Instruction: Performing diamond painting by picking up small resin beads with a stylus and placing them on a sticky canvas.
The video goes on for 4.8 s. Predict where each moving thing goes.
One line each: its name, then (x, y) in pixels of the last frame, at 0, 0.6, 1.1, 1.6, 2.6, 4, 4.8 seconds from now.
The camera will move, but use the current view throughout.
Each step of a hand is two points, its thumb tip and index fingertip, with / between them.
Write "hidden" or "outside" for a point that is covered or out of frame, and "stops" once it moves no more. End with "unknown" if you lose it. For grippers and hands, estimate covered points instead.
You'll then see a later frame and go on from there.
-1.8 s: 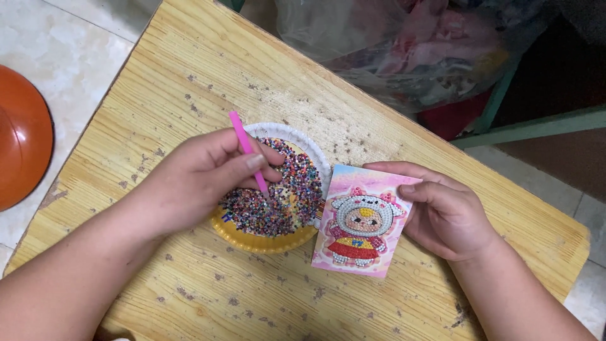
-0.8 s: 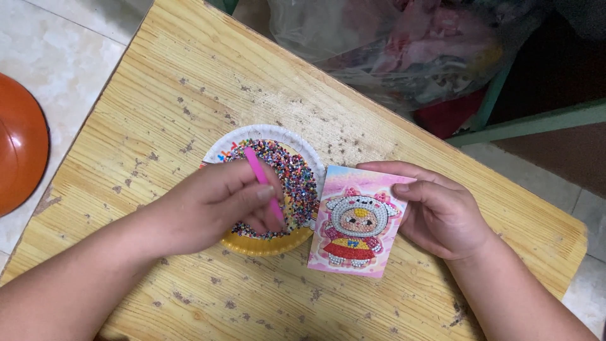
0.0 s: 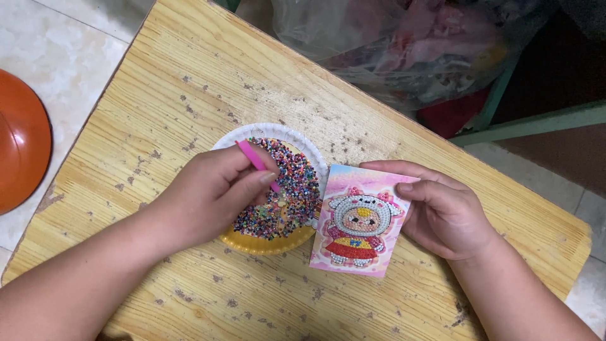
pink stylus pen: (259, 167) (268, 180) (282, 213) (295, 230) (298, 230) (270, 172) (240, 142)
cartoon diamond painting card: (360, 221) (361, 221) (354, 234) (343, 238) (345, 238) (363, 221) (364, 221)
left hand: (268, 176)/(276, 181) (280, 192)/(282, 194) (299, 219)/(315, 210) (311, 235)/(324, 226) (309, 236)/(322, 227) (282, 187)/(282, 194) (259, 148)/(261, 158)
right hand: (400, 192)/(367, 168) (401, 192)/(367, 168) (386, 198)/(352, 173) (373, 202)/(342, 180) (374, 201)/(343, 180) (406, 190)/(378, 167) (407, 188)/(377, 167)

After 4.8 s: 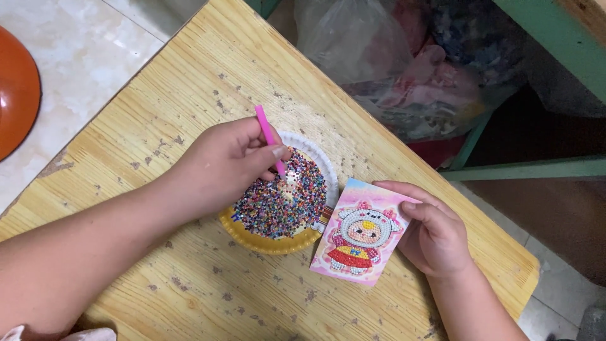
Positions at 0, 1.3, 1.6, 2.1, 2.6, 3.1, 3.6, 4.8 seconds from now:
pink stylus pen: (271, 142) (282, 159) (266, 128) (283, 178) (260, 134) (264, 144) (262, 141) (275, 158)
left hand: (287, 150)/(287, 160) (294, 167)/(293, 186) (279, 138)/(282, 145) (299, 186)/(284, 202) (274, 137)/(262, 162) (275, 146)/(278, 170) (275, 142)/(278, 165) (290, 163)/(265, 184)

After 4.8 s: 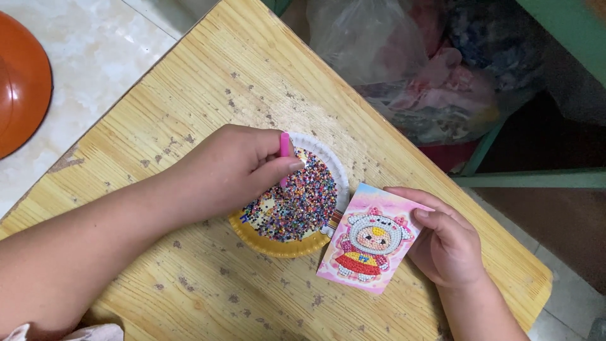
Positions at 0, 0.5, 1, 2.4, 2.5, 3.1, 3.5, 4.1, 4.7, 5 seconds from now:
pink stylus pen: (285, 159) (283, 158) (313, 203) (297, 182) (290, 215) (279, 160) (278, 158) (272, 147) (274, 155) (278, 158)
cartoon diamond painting card: (370, 240) (370, 240) (355, 255) (359, 252) (358, 252) (357, 252) (357, 252) (358, 252) (359, 273) (354, 300)
left hand: (300, 164)/(274, 184) (297, 162)/(281, 185) (322, 215)/(338, 208) (306, 195)/(300, 214) (299, 225)/(281, 240) (291, 169)/(283, 184) (287, 170)/(268, 186) (285, 147)/(279, 172) (293, 157)/(263, 183) (295, 160)/(288, 181)
right hand: (417, 214)/(391, 192) (417, 214)/(389, 192) (393, 222)/(366, 200) (395, 220)/(368, 198) (395, 220)/(368, 198) (395, 223)/(369, 198) (398, 222)/(371, 199) (397, 222)/(371, 199) (387, 234)/(357, 216) (370, 254)/(339, 245)

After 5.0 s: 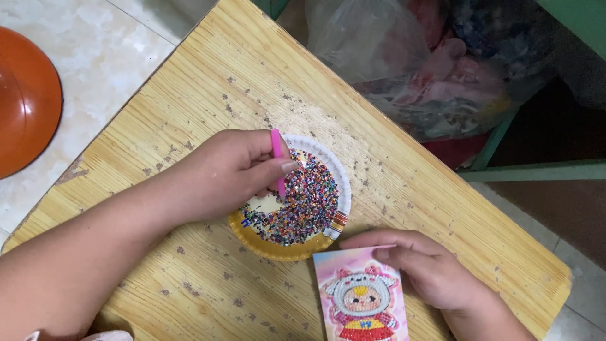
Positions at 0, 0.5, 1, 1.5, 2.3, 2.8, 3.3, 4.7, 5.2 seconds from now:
pink stylus pen: (278, 163) (275, 143) (268, 130) (268, 141) (284, 150) (284, 151) (293, 169) (288, 156) (267, 127)
cartoon diamond painting card: (362, 303) (349, 286) (359, 270) stops
paper plate of colorful beads: (289, 197) (290, 182) (295, 176) stops
left hand: (295, 164)/(289, 185) (287, 143)/(291, 156) (280, 130)/(279, 143) (279, 133)/(293, 150) (297, 157)/(291, 168) (298, 157)/(296, 166) (308, 168)/(299, 196) (300, 163)/(300, 178) (282, 134)/(284, 149)
right hand: (377, 256)/(345, 247) (381, 247)/(347, 221) (397, 231)/(366, 205) (396, 231)/(365, 206) (397, 232)/(364, 205) (397, 233)/(364, 206) (393, 232)/(363, 207) (395, 233)/(363, 208) (397, 237)/(364, 209)

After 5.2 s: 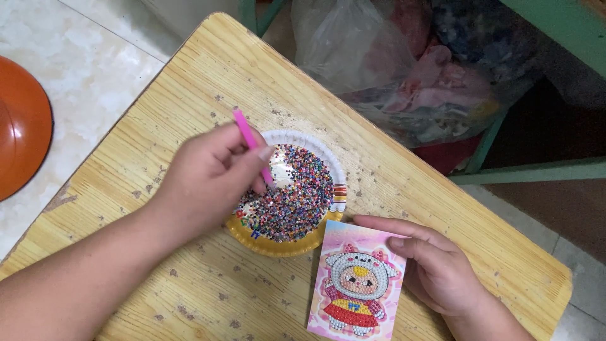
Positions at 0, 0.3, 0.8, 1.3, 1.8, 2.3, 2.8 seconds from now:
pink stylus pen: (253, 147) (262, 160) (254, 146) (270, 159) (259, 151) (267, 155) (263, 155)
left hand: (268, 153)/(271, 167) (272, 164)/(275, 181) (269, 153)/(269, 163) (282, 171)/(273, 175) (274, 160)/(270, 166) (278, 170)/(272, 171) (279, 170)/(275, 169)

